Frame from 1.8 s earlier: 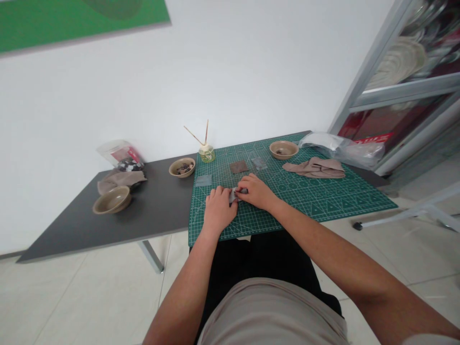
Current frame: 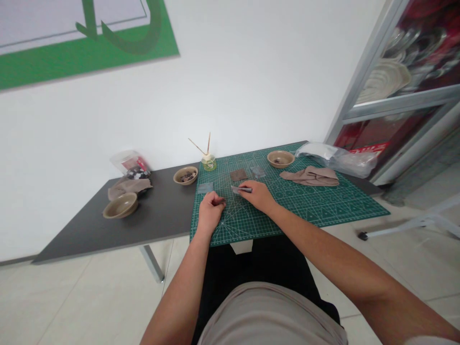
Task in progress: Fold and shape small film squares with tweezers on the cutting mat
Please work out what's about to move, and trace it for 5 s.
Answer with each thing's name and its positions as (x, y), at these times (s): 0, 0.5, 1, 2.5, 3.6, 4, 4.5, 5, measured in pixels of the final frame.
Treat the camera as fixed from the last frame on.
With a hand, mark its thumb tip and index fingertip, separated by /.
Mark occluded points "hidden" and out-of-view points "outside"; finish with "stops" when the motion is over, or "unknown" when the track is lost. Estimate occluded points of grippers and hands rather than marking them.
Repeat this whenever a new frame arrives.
silvery gray film square: (241, 191) (228, 197) hidden hidden hidden hidden hidden hidden
right hand: (240, 190)/(238, 189) (235, 199)/(222, 194) (232, 203)/(219, 196) (232, 205)/(221, 194) stops

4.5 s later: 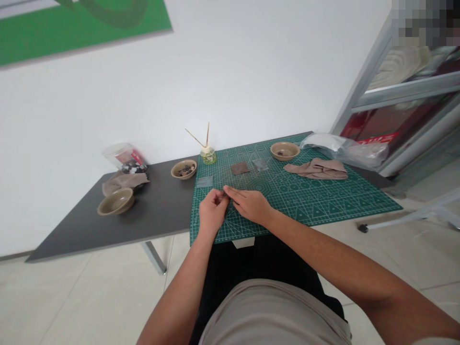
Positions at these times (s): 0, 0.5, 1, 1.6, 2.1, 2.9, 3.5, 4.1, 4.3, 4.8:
left hand: (226, 197)/(223, 202) (226, 195)/(223, 200) (226, 193)/(222, 188) (227, 195)/(224, 202) stops

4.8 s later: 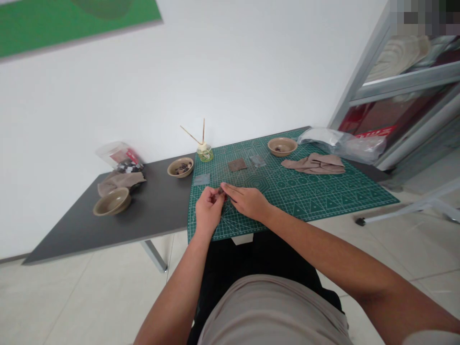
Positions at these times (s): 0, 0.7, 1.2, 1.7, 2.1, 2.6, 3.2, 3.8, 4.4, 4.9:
left hand: (222, 193)/(220, 199) (223, 194)/(221, 199) (222, 191)/(218, 185) (224, 191)/(221, 197) (222, 192)/(222, 197) (224, 191)/(221, 193) (224, 193)/(222, 197) (223, 193)/(222, 197) (223, 192)/(220, 196) (225, 191)/(222, 187)
right hand: (231, 198)/(219, 187) (231, 199)/(218, 189) (235, 191)/(224, 179) (232, 196)/(220, 185) (231, 199)/(218, 189) (234, 194)/(223, 182) (231, 197)/(220, 186) (231, 199)/(219, 187) (233, 194)/(222, 184) (237, 185)/(227, 179)

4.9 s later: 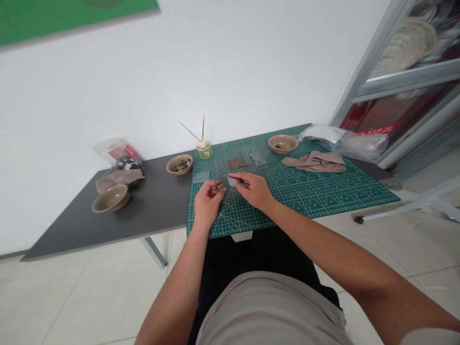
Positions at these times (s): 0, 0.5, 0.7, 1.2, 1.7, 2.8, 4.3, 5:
right hand: (237, 183)/(227, 176) (234, 186)/(225, 183) (232, 189)/(224, 186) (229, 189)/(226, 186) (229, 189)/(226, 187) stops

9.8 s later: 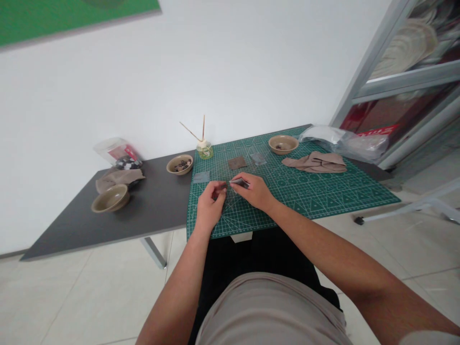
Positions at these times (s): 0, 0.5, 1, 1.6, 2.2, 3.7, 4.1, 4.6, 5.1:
left hand: (225, 190)/(226, 186) (228, 192)/(227, 190) (227, 193)/(227, 189) (227, 193)/(227, 193) (226, 193)/(227, 194) (227, 193)/(227, 193) (226, 193)/(227, 192) (226, 193)/(228, 193) (220, 187)/(217, 181)
right hand: (232, 185)/(231, 183) (231, 189)/(229, 188) (228, 190)/(230, 189) (228, 191)/(229, 190) (228, 191)/(229, 190) (230, 190)/(229, 190) (229, 191)/(229, 190) (228, 192)/(230, 190) (232, 181)/(232, 171)

